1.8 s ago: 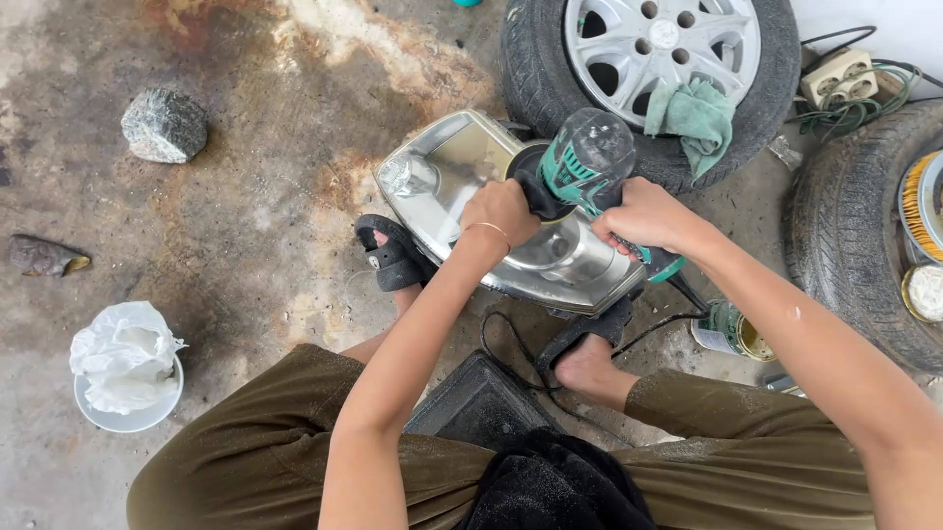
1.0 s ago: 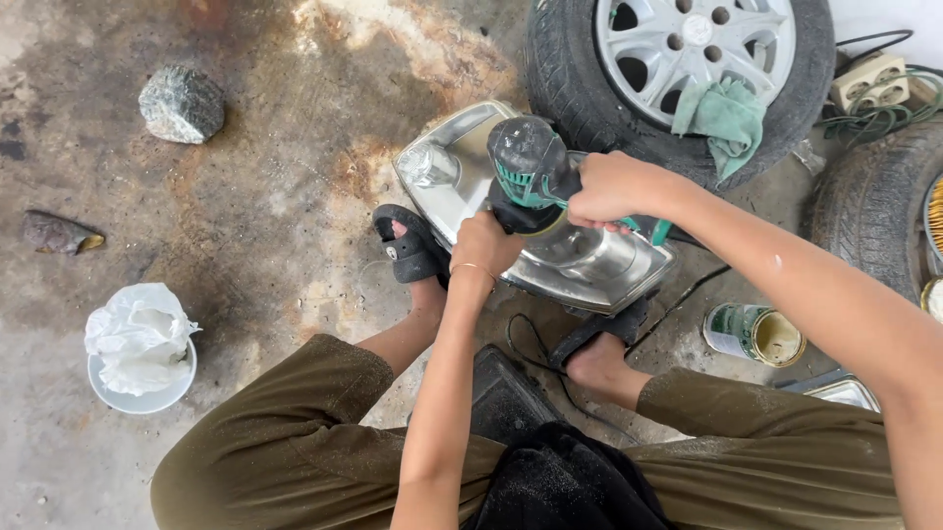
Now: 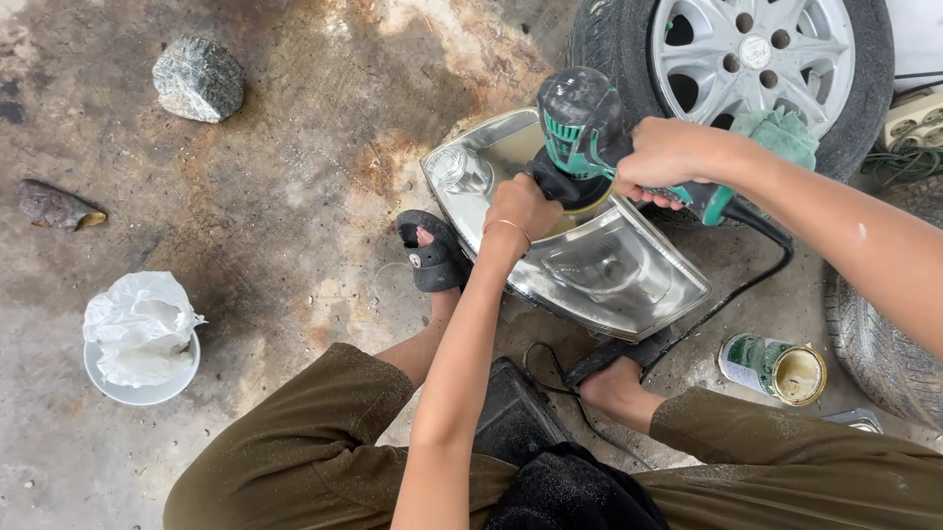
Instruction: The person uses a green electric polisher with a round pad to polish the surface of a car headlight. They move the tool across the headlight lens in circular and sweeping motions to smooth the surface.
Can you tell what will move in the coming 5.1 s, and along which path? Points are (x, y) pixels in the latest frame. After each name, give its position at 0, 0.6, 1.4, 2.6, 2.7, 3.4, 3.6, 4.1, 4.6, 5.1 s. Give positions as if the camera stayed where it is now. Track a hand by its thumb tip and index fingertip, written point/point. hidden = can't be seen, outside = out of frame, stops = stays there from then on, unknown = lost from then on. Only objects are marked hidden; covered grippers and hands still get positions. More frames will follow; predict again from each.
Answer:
green electric polisher: (588, 144) (513, 138) (494, 83) (437, 132) (437, 139) (481, 196) (521, 174) (595, 141) (568, 201) (611, 214)
left hand: (550, 212)/(536, 204) (493, 204)/(487, 206) (470, 157)/(473, 163) (439, 210)/(442, 216) (446, 216)/(447, 221) (480, 268)/(487, 280) (512, 239)/(509, 248) (556, 207)/(544, 204) (527, 264)/(522, 261) (561, 271)/(547, 262)
right hand: (632, 196)/(640, 197) (566, 171)/(572, 177) (539, 108)/(538, 110) (487, 147)/(483, 147) (494, 153)/(491, 154) (544, 221)/(549, 224) (589, 209)/(593, 216) (647, 194)/(657, 203) (627, 257)/(633, 263) (646, 280)/(661, 286)

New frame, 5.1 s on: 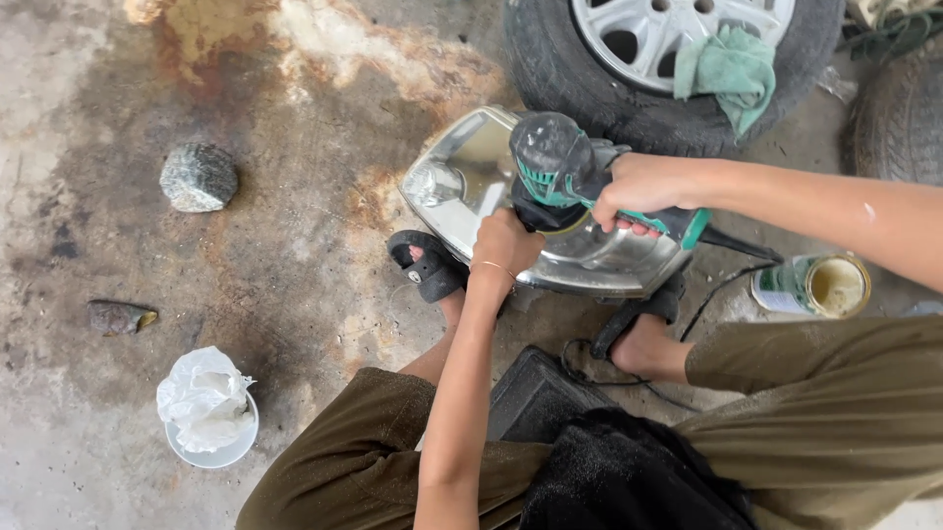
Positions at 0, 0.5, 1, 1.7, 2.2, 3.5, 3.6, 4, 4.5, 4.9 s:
green electric polisher: (561, 175) (521, 182) (456, 117) (524, 175) (590, 201) (708, 269) (713, 275) (702, 286) (611, 307) (567, 305)
left hand: (536, 242)/(525, 238) (497, 244)/(490, 240) (441, 178)/(437, 184) (496, 236)/(495, 237) (538, 258)/(533, 255) (642, 293)/(624, 287) (652, 301)/(636, 295) (638, 306)/(627, 295) (559, 333)/(553, 328) (531, 322)/(518, 322)
right hand: (604, 225)/(621, 227) (570, 227)/(583, 229) (510, 137)/(515, 139) (591, 217)/(596, 219) (674, 262)/(677, 267) (741, 336)/(753, 344) (734, 338)/(747, 350) (705, 351)/(711, 364) (631, 370)/(653, 372) (579, 361)/(586, 357)

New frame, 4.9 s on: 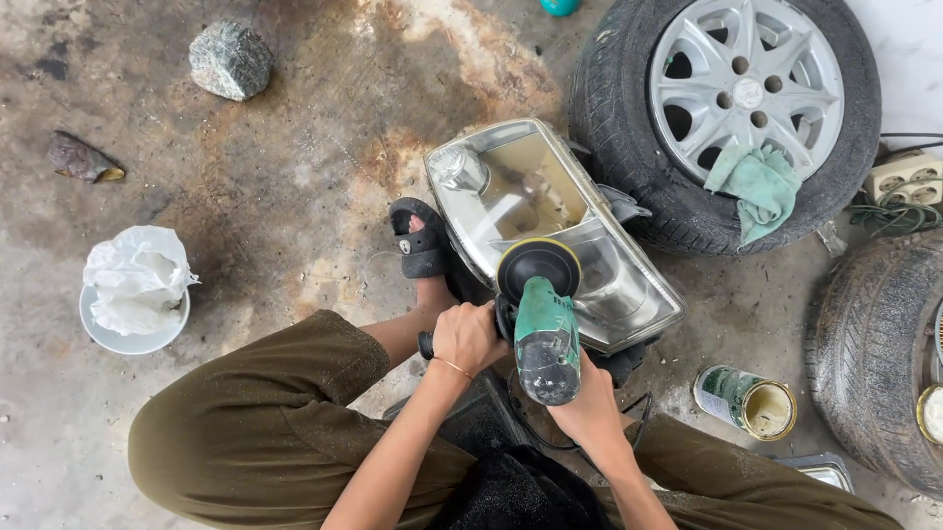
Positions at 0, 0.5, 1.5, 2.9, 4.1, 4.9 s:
green electric polisher: (545, 327) (556, 350) (570, 357) (612, 387) (580, 357) (616, 390)
left hand: (501, 331)/(489, 326) (505, 352)/(494, 342) (519, 361)/(507, 337) (554, 372)/(550, 369) (529, 359)/(518, 334) (563, 379)/(551, 365)
right hand: (541, 382)/(548, 380) (550, 399)/(555, 395) (565, 404)/(571, 408) (591, 431)/(600, 455) (581, 404)/(584, 415) (597, 440)/(601, 465)

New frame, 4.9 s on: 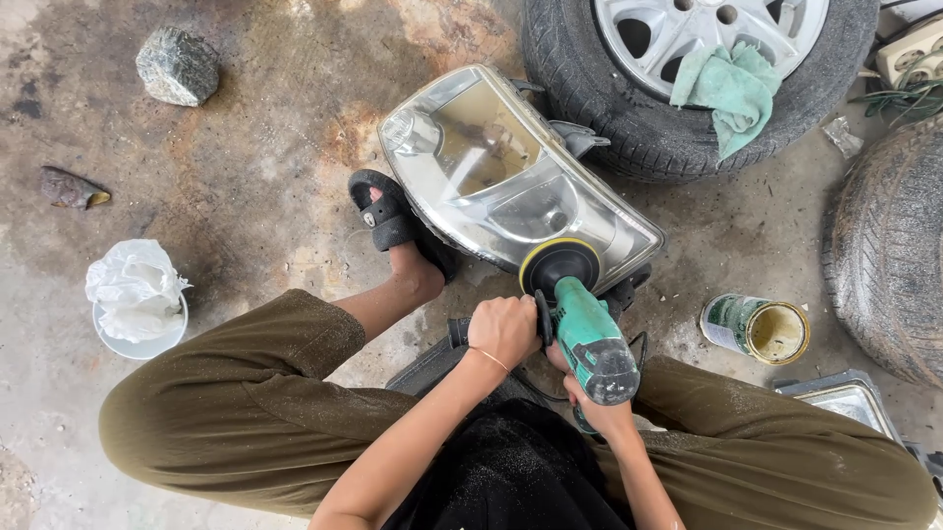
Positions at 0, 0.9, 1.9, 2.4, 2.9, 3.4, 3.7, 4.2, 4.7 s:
green electric polisher: (586, 330) (628, 317) (565, 209) (549, 170) (437, 214) (546, 150) (463, 189) (466, 176) (580, 132)
left hand: (533, 327)/(522, 314) (569, 298)/(569, 308) (504, 233)/(496, 224) (502, 218)/(490, 210) (421, 266)/(416, 264) (510, 208)/(501, 203) (444, 244)/(441, 241) (445, 228)/(445, 228) (531, 190)/(523, 185)
right hand: (571, 381)/(577, 406) (597, 372)/(603, 397) (553, 276)/(560, 295) (555, 241)/(568, 242) (472, 262)/(487, 263) (571, 223)/(583, 225) (505, 245)/(512, 248) (506, 225)/(517, 229) (604, 203)/(620, 184)

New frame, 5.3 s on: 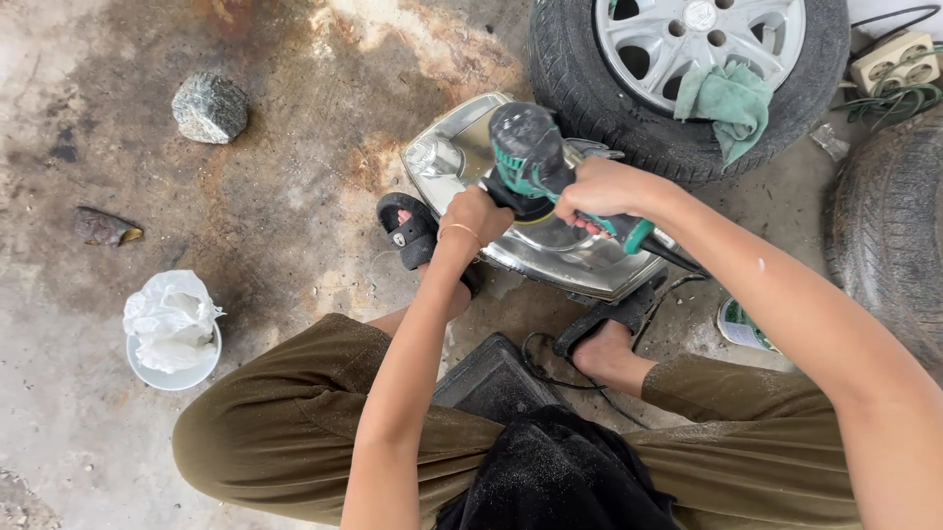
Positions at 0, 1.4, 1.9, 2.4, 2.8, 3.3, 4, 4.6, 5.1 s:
green electric polisher: (533, 166) (576, 155) (455, 199) (505, 178) (544, 170) (576, 172) (454, 212) (498, 181) (535, 171)
left hand: (505, 219)/(493, 218) (543, 211)/(533, 211) (446, 262)/(438, 260) (486, 236)/(486, 252) (515, 229)/(516, 238) (538, 228)/(529, 231) (446, 269)/(439, 269) (481, 238)/(479, 253) (509, 232)/(504, 242)
right hand: (566, 217)/(577, 223) (617, 206)/(626, 206) (503, 239)/(512, 242) (555, 222)/(561, 225) (589, 217)/(605, 222) (613, 229)/(627, 233) (509, 246)/(517, 247) (551, 223)/(561, 229) (586, 218)/(597, 223)

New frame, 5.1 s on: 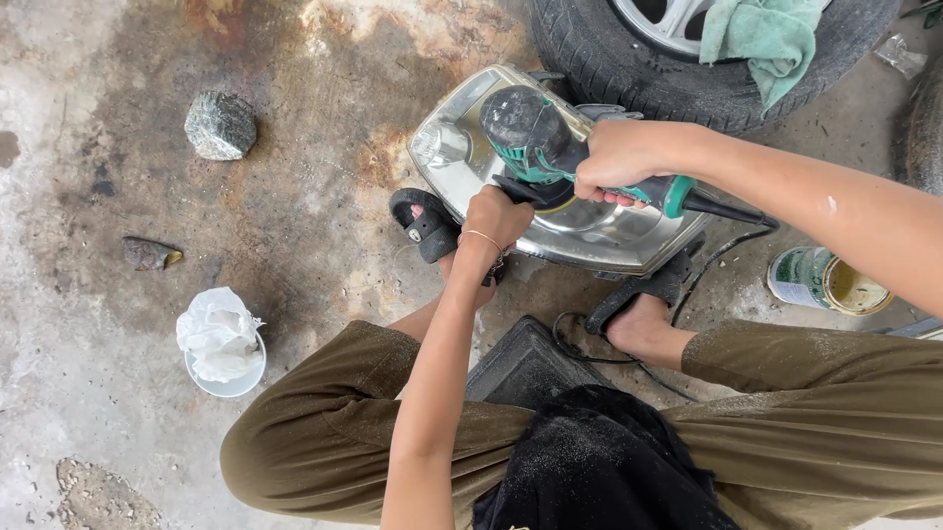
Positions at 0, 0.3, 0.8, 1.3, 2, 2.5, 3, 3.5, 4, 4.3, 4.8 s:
green electric polisher: (538, 147) (603, 142) (684, 250) (650, 258) (607, 273) (629, 282) (656, 286) (667, 283) (696, 282) (726, 270) (734, 227)
left hand: (520, 214)/(517, 225) (568, 211)/(559, 216) (613, 263)/(604, 260) (587, 256)/(574, 247) (549, 282)/(536, 274) (562, 288)/(552, 276) (588, 286)/(581, 273) (601, 282)/(592, 266) (635, 268)/(621, 256) (670, 251)/(658, 236) (658, 221)/(641, 213)
right hand: (597, 194)/(610, 198) (657, 203)/(671, 205) (676, 314)/(685, 329) (664, 312)/(678, 298) (635, 326)/(626, 309) (663, 340)/(660, 329) (678, 341)/(680, 339) (678, 335)/(686, 345) (694, 330)/(700, 351) (699, 323)/(703, 337) (731, 290)/(742, 314)

